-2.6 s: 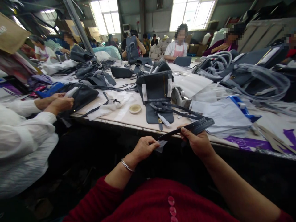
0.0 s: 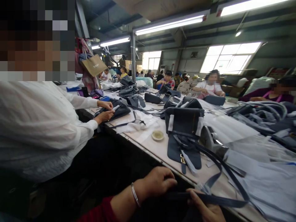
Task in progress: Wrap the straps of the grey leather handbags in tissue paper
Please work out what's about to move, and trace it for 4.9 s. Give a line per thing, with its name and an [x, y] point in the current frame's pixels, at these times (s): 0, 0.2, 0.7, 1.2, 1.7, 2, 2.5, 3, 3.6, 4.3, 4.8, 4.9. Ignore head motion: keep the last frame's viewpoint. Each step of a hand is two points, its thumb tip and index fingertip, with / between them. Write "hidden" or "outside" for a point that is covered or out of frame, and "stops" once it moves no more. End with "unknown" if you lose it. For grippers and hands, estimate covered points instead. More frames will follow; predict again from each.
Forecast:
grey leather handbag: [184, 128] [184, 128] [184, 129] [184, 129] [186, 131] [190, 130] stops
translucent tissue strap sleeve: [203, 189] [202, 190] [202, 194] [201, 198] outside outside outside outside outside outside outside outside
translucent tissue strap sleeve: [139, 137] [139, 137] [140, 134] [145, 151] [155, 184] [172, 184] [173, 179] [173, 182] [169, 182] [174, 183] stops
left hand: [172, 178]/[172, 177] [143, 141]/[142, 138] [135, 134]/[135, 136] [119, 142]/[124, 149] outside [177, 202]/[170, 201] [176, 194]/[177, 194] [174, 196]/[184, 209] [181, 215]/[175, 208] [173, 193]/[169, 200] [175, 198]/[175, 198] [176, 199]/[177, 199]

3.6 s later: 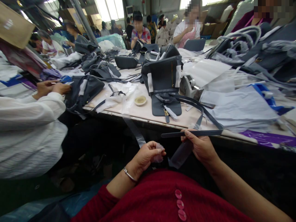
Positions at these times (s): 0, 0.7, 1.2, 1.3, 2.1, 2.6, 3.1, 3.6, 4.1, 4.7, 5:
translucent tissue strap sleeve: [182, 154] [181, 154] [179, 157] [181, 158] [173, 148] [185, 153] [186, 152] [186, 150] [178, 141] [170, 150] [165, 148]
translucent tissue strap sleeve: [138, 134] [137, 133] [136, 132] [136, 132] [139, 132] [136, 137] [136, 140] [136, 140] [139, 139] [140, 138] [136, 141]
left hand: [163, 150]/[160, 148] [155, 139]/[154, 145] [157, 142]/[158, 142] [158, 142]/[159, 142] [162, 139]/[163, 140] [162, 146]/[161, 150] [163, 148]/[161, 152] [165, 151]/[162, 155] [168, 150]/[168, 155] [169, 146]/[172, 150] [166, 148]/[169, 151]
right hand: [186, 131]/[183, 132] [185, 132]/[182, 133] [185, 136]/[180, 138] [181, 141]/[177, 144] [165, 152]/[162, 154] [187, 133]/[184, 135] [185, 135]/[183, 137] [182, 139]/[179, 141] [176, 143]/[169, 138] [166, 167]/[160, 163] [179, 137]/[171, 136]

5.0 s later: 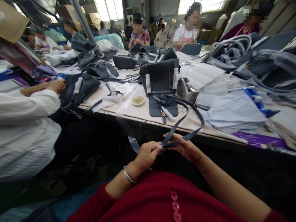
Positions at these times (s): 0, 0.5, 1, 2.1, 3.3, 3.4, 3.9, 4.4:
translucent tissue strap sleeve: [162, 149] [161, 153] [158, 157] [159, 145] [157, 133] [156, 133] [154, 136] [156, 121]
translucent tissue strap sleeve: [133, 141] [135, 141] [130, 143] [137, 142] [155, 142] [154, 142] [158, 132] [160, 120]
left hand: [163, 149]/[166, 151] [162, 146]/[166, 146] [160, 147]/[164, 150] [159, 140]/[162, 143] [157, 126]/[159, 131] [156, 123]/[157, 128] [157, 118]/[156, 120] [159, 120]/[155, 117]
right hand: [176, 138]/[168, 137] [173, 131]/[168, 133] [179, 128]/[169, 128] [173, 115]/[163, 119] [156, 112]/[156, 114] [154, 115]/[155, 116] [154, 136]/[153, 137] unknown

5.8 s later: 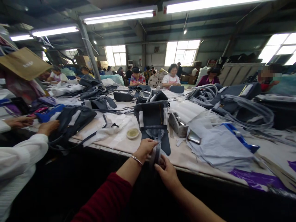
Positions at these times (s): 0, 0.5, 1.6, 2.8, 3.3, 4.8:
translucent tissue strap sleeve: [153, 155] [155, 157] [154, 147] [153, 140] [153, 140] [150, 138]
translucent tissue strap sleeve: [158, 155] [160, 154] [161, 144] [164, 136] [160, 132] [156, 137]
left hand: [159, 142]/[155, 144] [158, 140]/[154, 145] [153, 139]/[151, 139] [150, 130]/[151, 131] [149, 130]/[150, 132] [149, 134]/[148, 136]
right hand: [156, 165]/[158, 155] [157, 160]/[157, 155] [162, 142]/[159, 151] [165, 135]/[165, 138] [162, 128]/[164, 133] [157, 128]/[157, 130]

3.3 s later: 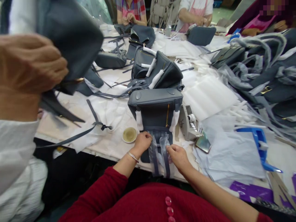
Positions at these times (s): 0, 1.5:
translucent tissue strap sleeve: [154, 154] [150, 149]
translucent tissue strap sleeve: [165, 153] [158, 149]
left hand: [150, 137]/[151, 139] [149, 142]/[148, 145]
right hand: [167, 146]/[170, 155] [160, 134]/[159, 136]

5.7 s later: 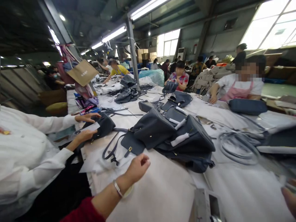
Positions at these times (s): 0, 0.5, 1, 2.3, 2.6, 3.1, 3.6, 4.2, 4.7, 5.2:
grey leather handbag: [152, 129] [150, 131] [155, 120] [195, 193] [171, 209] [153, 198] outside outside outside outside
left hand: [150, 163]/[149, 161] [142, 133]/[139, 125] [142, 118]/[142, 116] [123, 205]/[134, 171] [75, 176]/[84, 167] unknown

